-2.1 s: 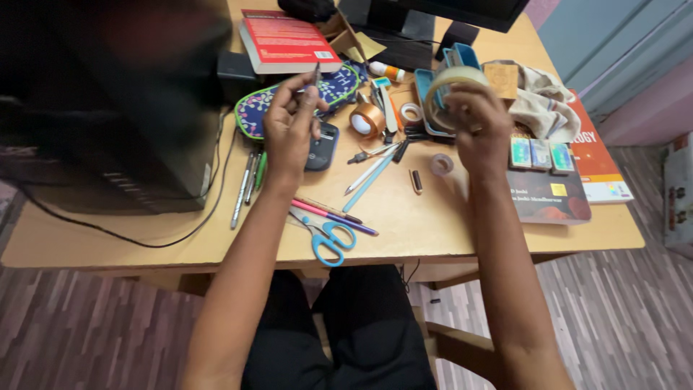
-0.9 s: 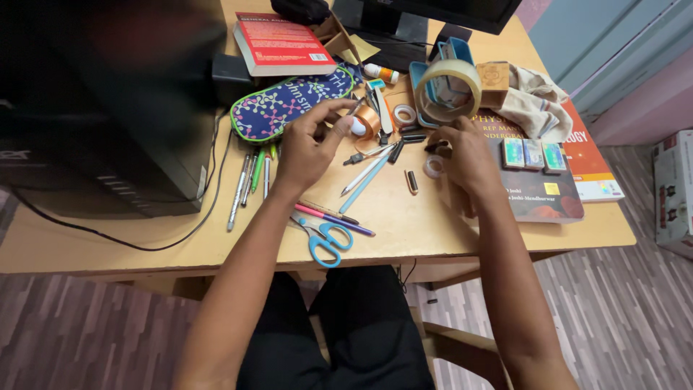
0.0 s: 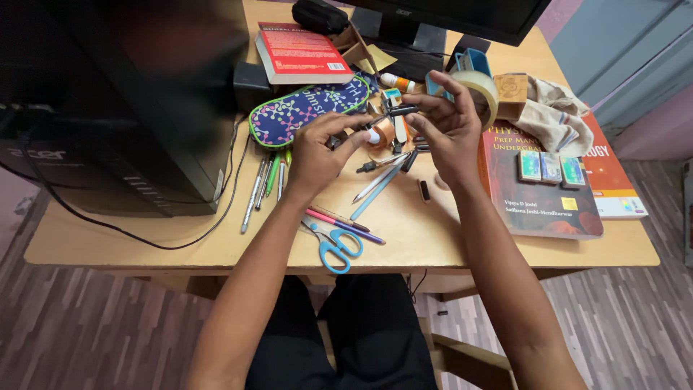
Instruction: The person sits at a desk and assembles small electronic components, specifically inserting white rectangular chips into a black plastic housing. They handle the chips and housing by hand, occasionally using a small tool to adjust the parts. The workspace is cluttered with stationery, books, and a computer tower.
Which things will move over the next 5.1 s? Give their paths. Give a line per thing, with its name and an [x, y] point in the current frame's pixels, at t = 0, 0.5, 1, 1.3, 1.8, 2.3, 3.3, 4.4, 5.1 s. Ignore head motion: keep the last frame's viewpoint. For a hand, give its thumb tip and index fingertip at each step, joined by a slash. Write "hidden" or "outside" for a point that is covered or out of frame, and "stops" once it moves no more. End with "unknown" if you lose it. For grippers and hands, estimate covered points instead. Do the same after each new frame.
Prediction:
clear and black pen: [363, 126] [360, 137] [359, 142] [371, 111] [379, 114] [472, 150] [467, 179] stops
black pen cap: [403, 110] [391, 125] [379, 133] [405, 108] [411, 111] [494, 161] hidden [476, 203] [476, 203]
left hand: [368, 136]/[368, 117] [372, 141]/[370, 124] [368, 146]/[357, 142] [336, 108]/[342, 98] [344, 117]/[351, 109] [365, 150]/[365, 136] [366, 162]/[367, 155] [295, 104]/[296, 91] [250, 153]/[256, 122]
right hand: [411, 117]/[433, 76] [401, 130]/[405, 97] [399, 133]/[391, 133] [421, 107]/[420, 97] [426, 109]/[424, 100] [481, 158]/[492, 154] [432, 193]/[437, 173] [350, 169]/[339, 157] [312, 174]/[285, 150]

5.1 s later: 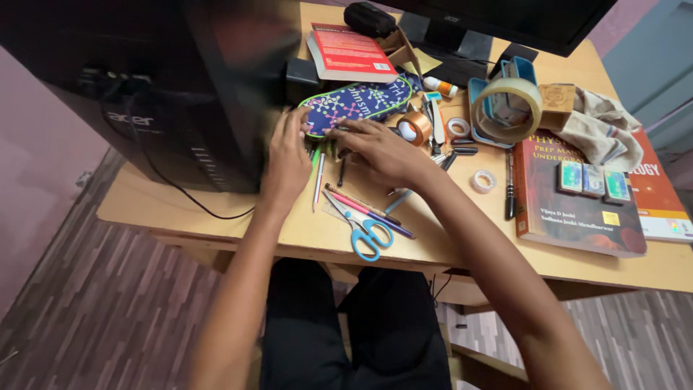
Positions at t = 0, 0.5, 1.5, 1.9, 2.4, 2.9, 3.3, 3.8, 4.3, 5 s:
blue patterned pencil case: [355, 105] [377, 97] [382, 80] stops
tan pen: [368, 207] [368, 207] [375, 111] [375, 94] [377, 97] [394, 90] [396, 96] [396, 96] [430, 94] [489, 150]
left hand: [299, 135]/[308, 107] [297, 136]/[300, 108] [348, 116]/[347, 111] [337, 107]/[351, 94] [336, 114]/[353, 98] [360, 103]/[380, 90] [356, 108]/[378, 94] [359, 107]/[374, 92] [382, 116]/[376, 90] [413, 167]/[426, 138]
right hand: [353, 161]/[330, 136] [383, 125]/[376, 107] [409, 103]/[406, 89] [414, 99]/[412, 88] [411, 100]/[409, 90] [419, 94]/[418, 84] [416, 101]/[414, 91] [406, 108]/[411, 89] [463, 106]/[475, 100] [500, 182]/[519, 170]

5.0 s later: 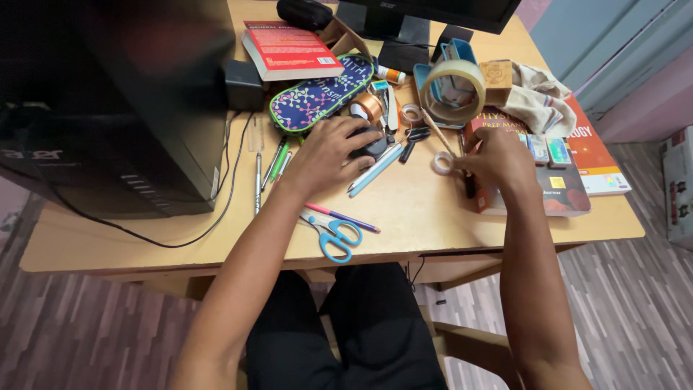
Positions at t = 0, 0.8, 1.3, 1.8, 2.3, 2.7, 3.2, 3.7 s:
black pen cap: [419, 135] [419, 135] [419, 135] [419, 135] [414, 140] [384, 123] [363, 118] hidden
dark computer mouse: [368, 141] [346, 130] [342, 130] [339, 127] [334, 133] [329, 139] stops
tan pen: [440, 138] [426, 114] [422, 130] [432, 135] [426, 153] [421, 170] stops
left hand: [371, 165]/[378, 134] [364, 155]/[371, 141] [358, 154]/[362, 148] [364, 160]/[362, 147] [355, 134]/[354, 128] [338, 117]/[342, 112] [354, 129]/[350, 113] [285, 92]/[299, 80]
right hand: [455, 166]/[471, 152] [454, 137]/[454, 121] [445, 143]/[435, 136] [443, 159]/[443, 130] [412, 144]/[403, 132] [394, 119]/[388, 115] [376, 120]/[372, 113] [379, 137]/[361, 109]

